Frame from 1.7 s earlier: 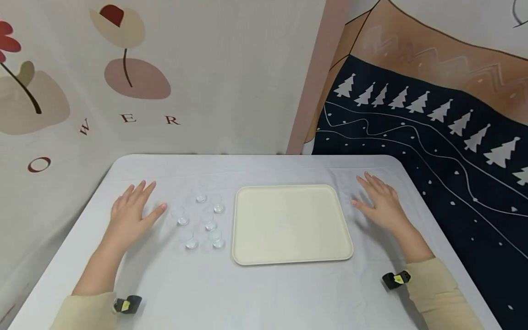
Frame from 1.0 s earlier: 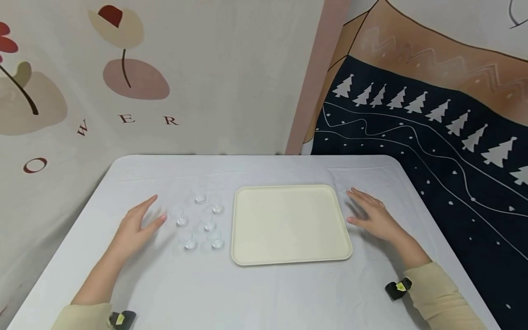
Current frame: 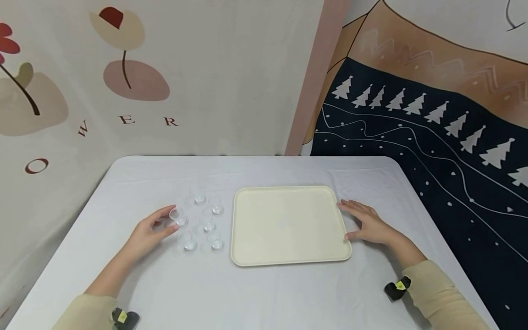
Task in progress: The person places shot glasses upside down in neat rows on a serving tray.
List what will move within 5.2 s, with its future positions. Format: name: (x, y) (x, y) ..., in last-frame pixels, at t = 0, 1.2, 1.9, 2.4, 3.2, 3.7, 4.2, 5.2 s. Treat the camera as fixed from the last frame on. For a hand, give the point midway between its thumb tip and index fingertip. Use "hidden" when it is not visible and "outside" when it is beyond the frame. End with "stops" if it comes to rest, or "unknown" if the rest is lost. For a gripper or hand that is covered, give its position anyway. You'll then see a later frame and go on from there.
clear shot glass: (179, 218) (177, 218) (163, 208) (158, 199) (198, 202) (237, 208) (267, 216) (295, 207)
left hand: (168, 218) (171, 220) (158, 211) (154, 203) (196, 208) (233, 215) (262, 222) (286, 212)

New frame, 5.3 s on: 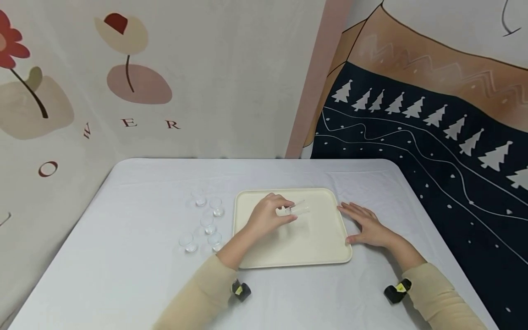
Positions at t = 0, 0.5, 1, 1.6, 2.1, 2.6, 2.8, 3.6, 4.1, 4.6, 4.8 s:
clear shot glass: (299, 208) (305, 209) (315, 211) (327, 212) stops
left hand: (288, 212) (297, 206) (310, 204) (327, 208) (329, 209) (328, 209) (326, 207) (318, 200) (305, 205) (280, 215) (265, 218)

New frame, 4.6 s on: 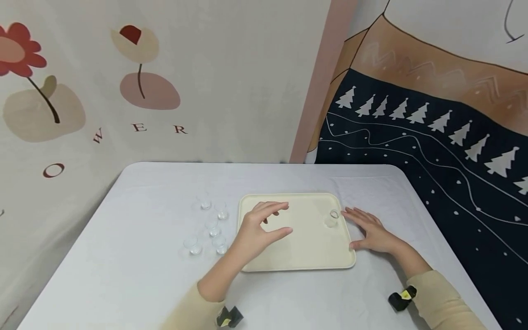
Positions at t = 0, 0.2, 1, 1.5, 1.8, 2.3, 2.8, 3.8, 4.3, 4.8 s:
clear shot glass: (193, 247) (193, 247) (193, 247) (193, 247) (193, 247) (193, 247) (192, 245) (194, 245) (194, 242) (199, 235)
left hand: (283, 217) (268, 220) (210, 230) (187, 234) (182, 236) (184, 242) (186, 248) (185, 251) (187, 248) (194, 239)

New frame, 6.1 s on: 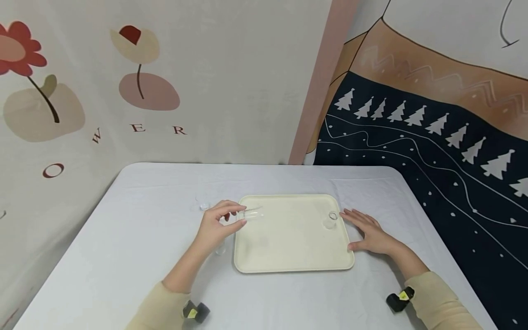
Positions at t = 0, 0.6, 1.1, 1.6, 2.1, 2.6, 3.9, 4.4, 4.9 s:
clear shot glass: (251, 214) (269, 214) (290, 214) (304, 216) (312, 218) stops
left hand: (238, 216) (265, 210) (287, 209) (302, 212) (310, 214) (311, 216) (290, 206) (269, 212) (241, 216)

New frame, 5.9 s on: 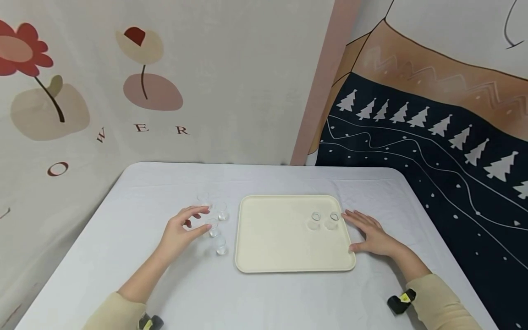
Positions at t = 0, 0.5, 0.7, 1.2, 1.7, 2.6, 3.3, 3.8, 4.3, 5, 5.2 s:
clear shot glass: (212, 229) (212, 229) (212, 229) (212, 229) (211, 229) (203, 225) (212, 217) (227, 215) (251, 212) (264, 218) (270, 220)
left hand: (201, 218) (201, 224) (202, 227) (205, 232) (205, 233) (200, 230) (207, 223) (222, 220) (242, 216) (261, 215) (268, 216)

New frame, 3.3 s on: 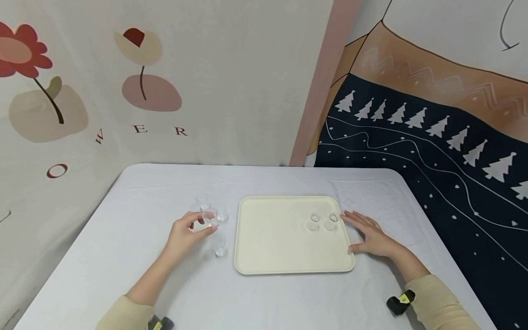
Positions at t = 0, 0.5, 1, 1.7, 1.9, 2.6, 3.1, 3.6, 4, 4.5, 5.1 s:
clear shot glass: (210, 217) (226, 216) (249, 212) (262, 218) (269, 220) (291, 220) (296, 221) stops
left hand: (205, 223) (221, 221) (240, 216) (260, 215) (266, 216) (289, 215) (295, 217) (294, 217) (292, 214) (281, 214) (242, 227)

